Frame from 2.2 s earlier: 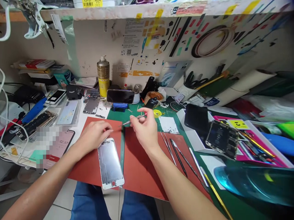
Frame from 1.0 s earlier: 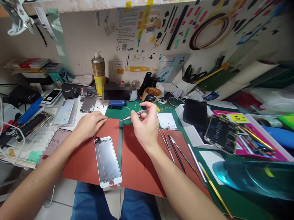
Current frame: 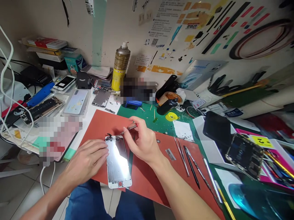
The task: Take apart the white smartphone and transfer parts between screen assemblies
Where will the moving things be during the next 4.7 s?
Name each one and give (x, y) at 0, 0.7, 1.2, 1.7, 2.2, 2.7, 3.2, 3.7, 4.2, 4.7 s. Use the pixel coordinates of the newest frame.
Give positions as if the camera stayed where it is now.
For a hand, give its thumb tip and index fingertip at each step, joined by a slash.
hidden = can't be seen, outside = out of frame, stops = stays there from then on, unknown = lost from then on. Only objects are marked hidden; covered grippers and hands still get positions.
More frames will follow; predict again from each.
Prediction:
silver screwdriver with red cap: (130, 127) (117, 127) (121, 128) (122, 130) (124, 129) (132, 125) (152, 114) (157, 113) (150, 115) (124, 128)
left hand: (105, 155)/(111, 151) (104, 155)/(110, 156) (105, 155)/(110, 153) (105, 155)/(110, 153) (105, 155)/(110, 154) (106, 139)/(110, 136) (122, 121)/(123, 125) (126, 121)/(126, 123) (111, 122)/(112, 124) (107, 161)/(112, 158)
right hand: (127, 130)/(126, 121) (117, 127)/(116, 129) (120, 130)/(121, 130) (120, 131)/(120, 131) (120, 131)/(120, 128) (131, 118)/(138, 117) (153, 111)/(159, 109) (162, 110)/(169, 108) (150, 111)/(156, 110) (123, 128)/(123, 127)

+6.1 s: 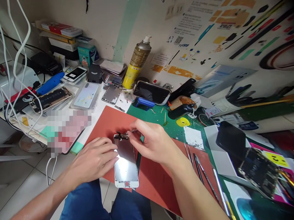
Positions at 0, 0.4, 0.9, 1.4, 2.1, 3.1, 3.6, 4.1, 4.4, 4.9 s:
silver screwdriver with red cap: (133, 130) (133, 129) (133, 129) (133, 129) (138, 127) (178, 113) (184, 113) (183, 111) (177, 116) (177, 175)
left hand: (116, 158)/(118, 158) (115, 158)/(118, 158) (115, 158)/(118, 158) (115, 158)/(119, 157) (115, 158)/(120, 157) (134, 116)/(134, 120) (135, 116)/(133, 119) (124, 128)/(116, 132) (110, 173)/(98, 179) (115, 181)/(106, 169)
right hand: (134, 133)/(132, 136) (129, 128)/(134, 134) (130, 130)/(132, 131) (131, 130)/(132, 130) (133, 125)/(137, 123) (179, 109)/(187, 109) (183, 109)/(190, 109) (180, 105)/(184, 110) (166, 111)/(172, 118) (176, 181)/(170, 168)

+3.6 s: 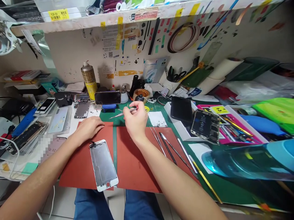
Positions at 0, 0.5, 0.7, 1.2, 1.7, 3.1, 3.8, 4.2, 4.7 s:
white phone screen assembly: (103, 165) (103, 165) (103, 165) (103, 165) hidden (104, 184) (105, 185) (104, 185) (102, 184)
silver screwdriver with red cap: (124, 113) (122, 112) (116, 118) (127, 163) (166, 167) (159, 182) stops
small silver metal bracket: hidden hidden hidden hidden hidden (98, 162) (97, 163) (95, 163) (107, 126)
left hand: (103, 125)/(105, 128) (88, 141)/(86, 147) (89, 185)/(83, 195) (92, 190)/(91, 183) unknown
right hand: (126, 109)/(130, 107) (122, 107)/(127, 110) (115, 115)/(120, 120) (136, 168)/(130, 159) (173, 175)/(163, 163) (107, 166)/(102, 167) (105, 163)/(99, 165) (104, 165)/(97, 169) (110, 126)/(108, 129)

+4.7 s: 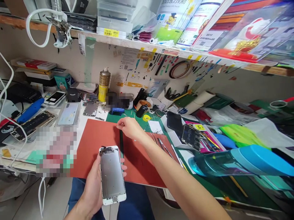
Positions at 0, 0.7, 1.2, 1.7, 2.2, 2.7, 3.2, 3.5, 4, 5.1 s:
white phone screen assembly: (112, 175) (113, 174) (114, 175) (114, 175) (116, 176) (116, 178) (116, 178) (113, 175) (113, 174) (113, 166)
small black earpiece speaker: hidden hidden hidden (112, 149) (114, 150) (112, 154) (119, 143) (122, 129) (116, 129) (119, 129)
left hand: (103, 153)/(121, 157) (102, 153)/(122, 159) (105, 154)/(117, 154) (105, 155)/(107, 150) (105, 155)/(118, 157) (103, 155)/(121, 162) (100, 155)/(124, 163) (101, 153)/(121, 159) (102, 152)/(120, 157) (110, 145)/(118, 148)
right hand: (120, 125)/(118, 127) (118, 142)/(118, 147) (117, 149)/(115, 152) (116, 149)/(112, 152) (118, 149)/(114, 154) (116, 150)/(115, 157) (119, 141)/(120, 145) (124, 129)/(121, 129) (121, 130)/(116, 134) (130, 155)/(126, 157)

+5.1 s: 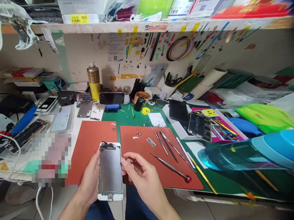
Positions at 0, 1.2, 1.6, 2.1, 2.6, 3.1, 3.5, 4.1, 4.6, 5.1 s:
white phone screen assembly: (110, 171) (103, 154) (97, 151) (97, 152) stops
silver screwdriver with red cap: (171, 167) (168, 165) (145, 142) (118, 131) (121, 131) (118, 132) stops
left hand: (103, 150)/(114, 151) (102, 145)/(104, 140) (102, 146)/(98, 139) (100, 145)/(98, 140) (98, 143)/(96, 142) stops
right hand: (124, 160)/(122, 161) (167, 168)/(167, 167) (146, 142)/(145, 143) (117, 124)/(119, 128) (114, 132)/(128, 117) (112, 133)/(124, 125) stops

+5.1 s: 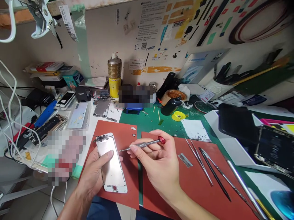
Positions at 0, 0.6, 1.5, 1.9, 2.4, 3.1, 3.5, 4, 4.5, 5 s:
left hand: (115, 150)/(112, 147) (115, 149)/(112, 146) (114, 149)/(112, 145) (113, 150)/(109, 146) (114, 149)/(108, 142) (115, 153)/(111, 145) stops
right hand: (134, 145)/(151, 134) (134, 145)/(151, 134) (133, 148)/(150, 139) (135, 148)/(150, 148) (137, 142)/(147, 145) (139, 142)/(148, 141) (139, 141)/(147, 141) (139, 139)/(146, 140) (138, 141)/(145, 140) (136, 141)/(145, 139)

